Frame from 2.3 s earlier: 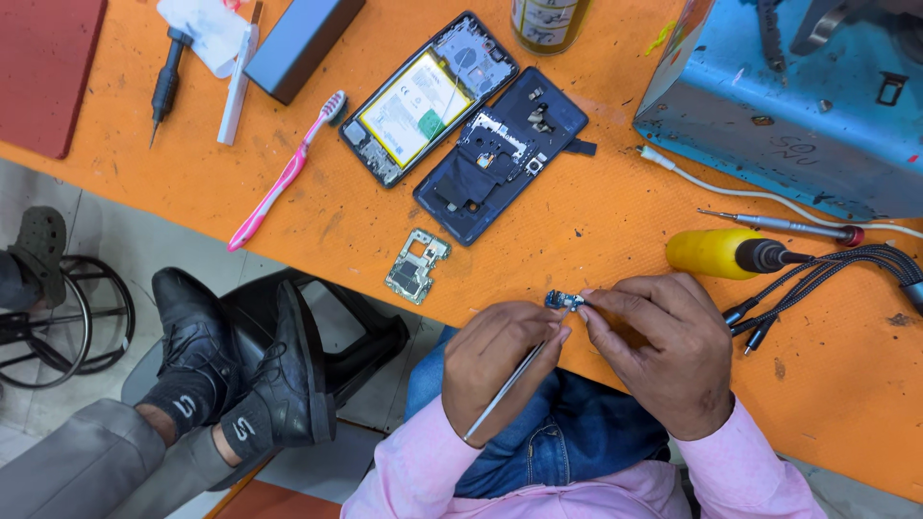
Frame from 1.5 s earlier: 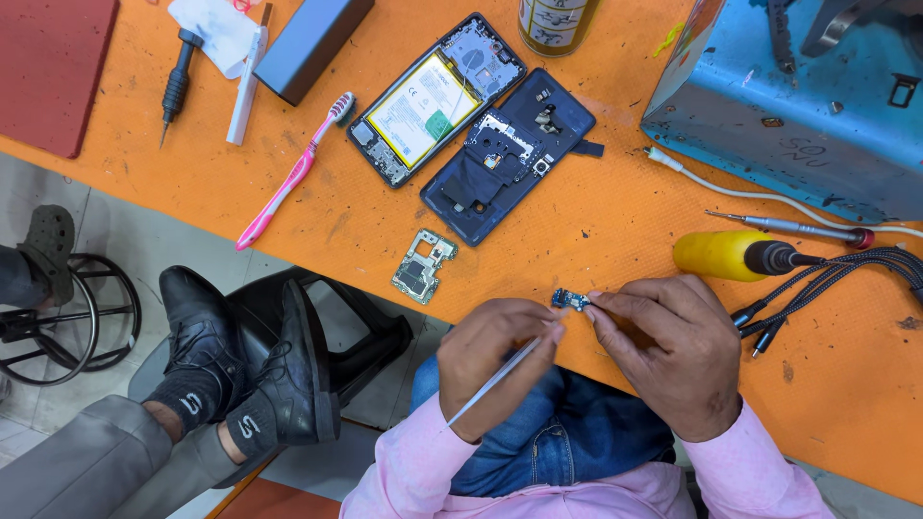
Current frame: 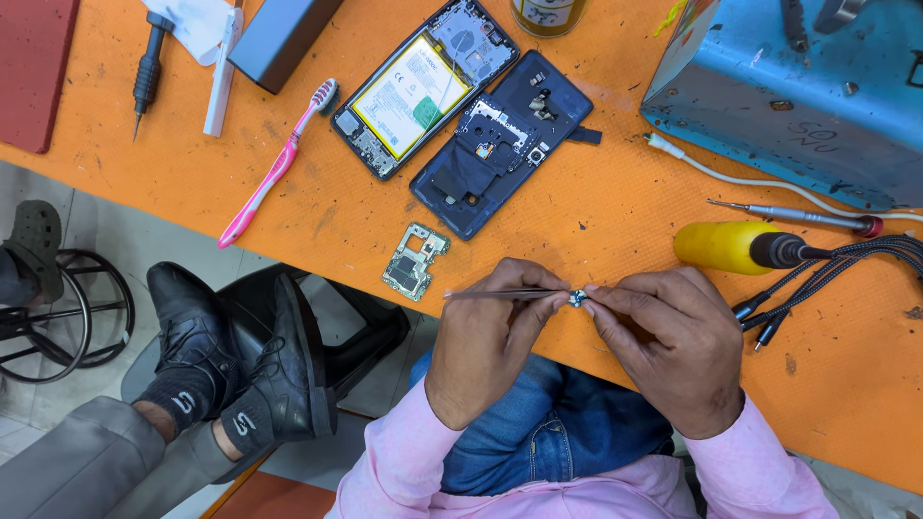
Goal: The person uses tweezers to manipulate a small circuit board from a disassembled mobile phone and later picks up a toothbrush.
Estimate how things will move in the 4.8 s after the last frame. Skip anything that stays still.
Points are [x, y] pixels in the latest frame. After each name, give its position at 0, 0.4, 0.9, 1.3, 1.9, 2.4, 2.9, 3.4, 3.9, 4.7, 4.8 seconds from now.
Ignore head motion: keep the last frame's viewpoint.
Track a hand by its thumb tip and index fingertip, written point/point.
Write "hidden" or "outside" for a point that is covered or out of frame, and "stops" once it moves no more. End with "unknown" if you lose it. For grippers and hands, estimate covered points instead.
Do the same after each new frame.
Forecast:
metal tweezers: [505, 294] [506, 294] [479, 293] [492, 317] [488, 313] [491, 311] [487, 312] [501, 358] [501, 354] [503, 361] [509, 361]
left hand: [561, 298]/[551, 285] [561, 301]/[555, 287] [545, 295]/[534, 281] [548, 312]/[535, 298] [541, 310]/[529, 299] [544, 312]/[532, 300] [542, 310]/[529, 298] [555, 324]/[539, 313] [557, 319]/[540, 311] [553, 323]/[541, 312] [548, 319]/[540, 304]
right hand: [595, 309]/[599, 288] [594, 309]/[601, 289] [592, 314]/[602, 295] [585, 315]/[596, 295] [583, 316]/[599, 297] [585, 317]/[599, 297] [584, 317]/[600, 298] [583, 319]/[594, 285] stops

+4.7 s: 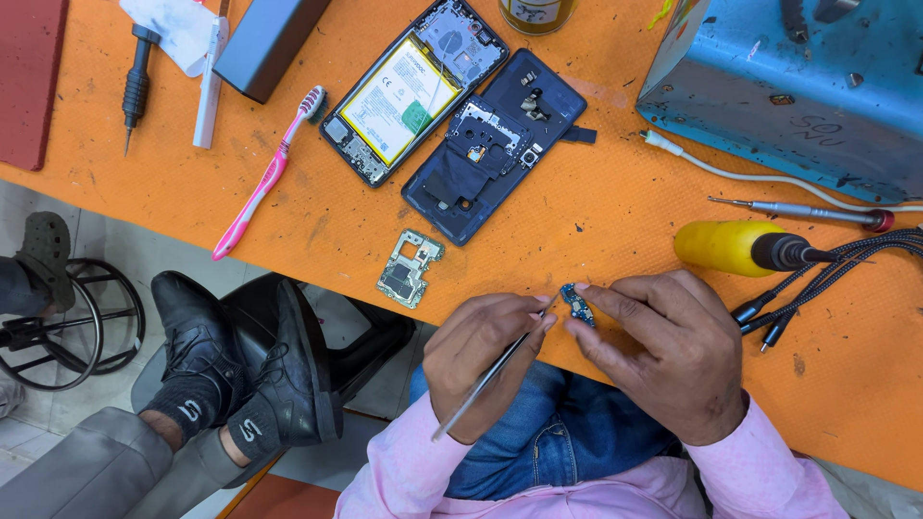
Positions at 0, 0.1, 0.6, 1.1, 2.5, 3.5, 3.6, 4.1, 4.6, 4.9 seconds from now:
metal tweezers: [496, 368] [502, 367] [511, 354] [508, 364] [508, 356] [524, 361] stops
left hand: [547, 327]/[533, 317] [543, 322]/[533, 309] [550, 314]/[539, 304] [557, 320]/[544, 311] [546, 319]/[542, 297] [570, 316]/[560, 298] stops

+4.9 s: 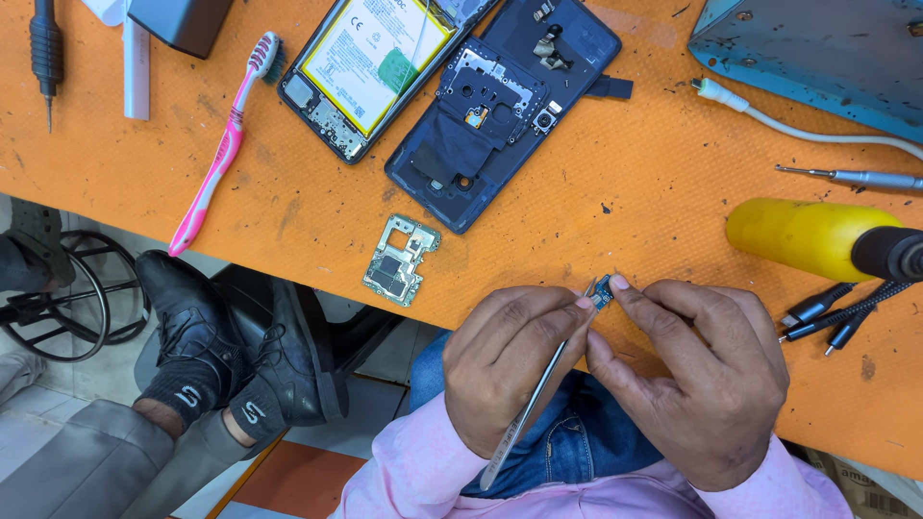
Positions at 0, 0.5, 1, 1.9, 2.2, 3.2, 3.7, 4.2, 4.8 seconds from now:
metal tweezers: [541, 383] [535, 380] [535, 385] [542, 381] [538, 385] [526, 397] [537, 403] [543, 394] [550, 393]
left hand: [590, 324]/[580, 304] [591, 320]/[577, 305] [588, 331]/[583, 310] [591, 330]/[585, 307] [593, 330]/[586, 312] [583, 357]/[577, 338] [589, 382]/[579, 359] [588, 345]/[571, 337] [595, 328]/[572, 336]
right hand: [601, 336]/[623, 285] [602, 335]/[624, 284] [601, 338]/[621, 285] [602, 334]/[622, 283] [599, 335]/[621, 280] [612, 342]/[626, 282] [628, 309]/[630, 294] [643, 307]/[659, 286] [619, 321]/[634, 273]

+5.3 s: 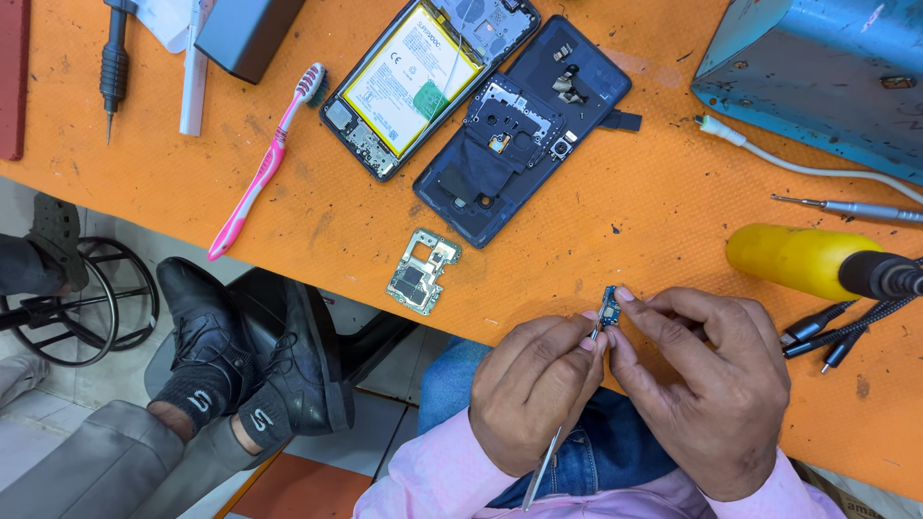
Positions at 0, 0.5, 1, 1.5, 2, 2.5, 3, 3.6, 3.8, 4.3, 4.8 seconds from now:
metal tweezers: [562, 412] [565, 407] [533, 386] [518, 399] [529, 412] [532, 416] [529, 417] [534, 395] [524, 414] [528, 415] [523, 401]
left hand: [606, 339]/[584, 352] [603, 343]/[584, 345] [578, 340]/[567, 325] [575, 340]/[555, 338] [579, 359]/[567, 353] [581, 354]/[570, 348] [585, 359]/[567, 356] [577, 333]/[567, 328] [583, 355]/[569, 352] [584, 355]/[570, 352] [590, 345]/[565, 340]
right hand: [617, 339]/[633, 296] [617, 339]/[634, 300] [601, 343]/[636, 301] [625, 341]/[607, 305] [621, 328]/[619, 299] [618, 328]/[619, 305] [617, 328]/[620, 306] [615, 330]/[624, 318] [618, 331]/[622, 312] [619, 329]/[617, 308] [624, 338]/[659, 304]

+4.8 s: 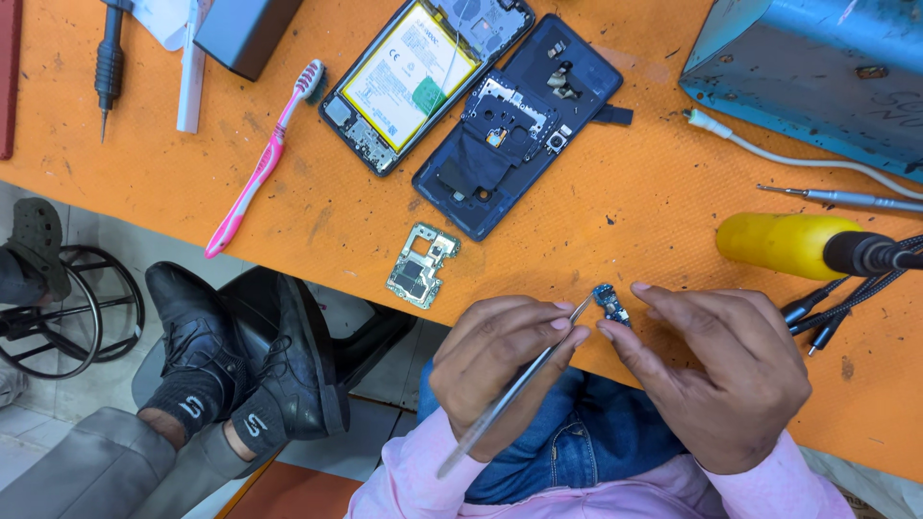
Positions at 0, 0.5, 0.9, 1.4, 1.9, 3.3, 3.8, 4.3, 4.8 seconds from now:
metal tweezers: [518, 385] [523, 368] [528, 384] [546, 390] [542, 385] [554, 396] [550, 402] [542, 383] [552, 402]
left hand: [583, 331]/[558, 324] [560, 318]/[556, 307] [577, 327]/[560, 322] [592, 329]/[578, 326] [592, 318]/[577, 317] [583, 328]/[583, 313] [593, 327]/[585, 325] [583, 331]/[573, 321] [590, 338]/[575, 337]
right hand: [615, 325]/[649, 291] [618, 329]/[638, 300] [614, 319]/[622, 289] [610, 319]/[623, 304] [613, 316]/[626, 306] [611, 313]/[626, 305] [609, 316]/[623, 304] [622, 341]/[610, 273] [605, 326]/[627, 276]

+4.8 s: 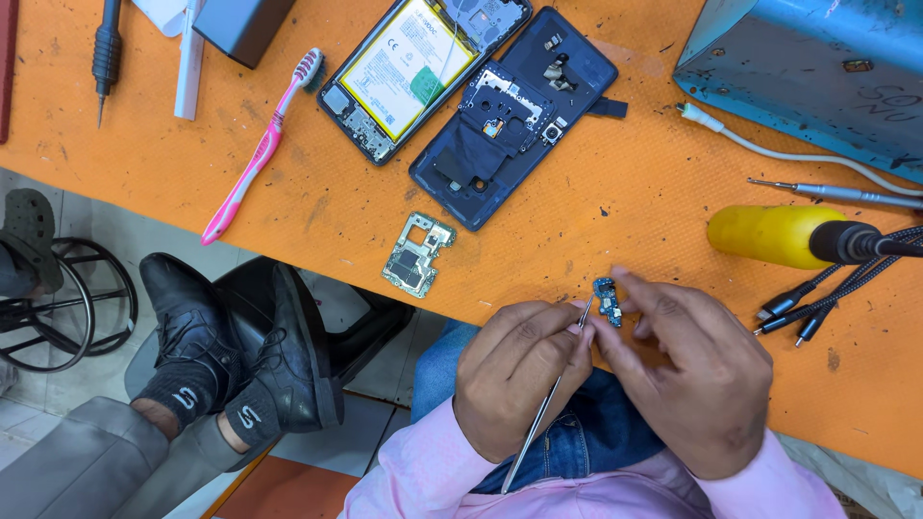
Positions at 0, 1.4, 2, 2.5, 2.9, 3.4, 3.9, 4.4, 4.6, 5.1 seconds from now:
left hand: [587, 332]/[573, 330] [592, 329]/[584, 311] [589, 321]/[575, 317] [583, 325]/[570, 322] [584, 329]/[573, 318] [582, 322]/[569, 319] [586, 330]/[576, 322] stops
right hand: [601, 321]/[623, 271] [598, 338]/[609, 295] stops

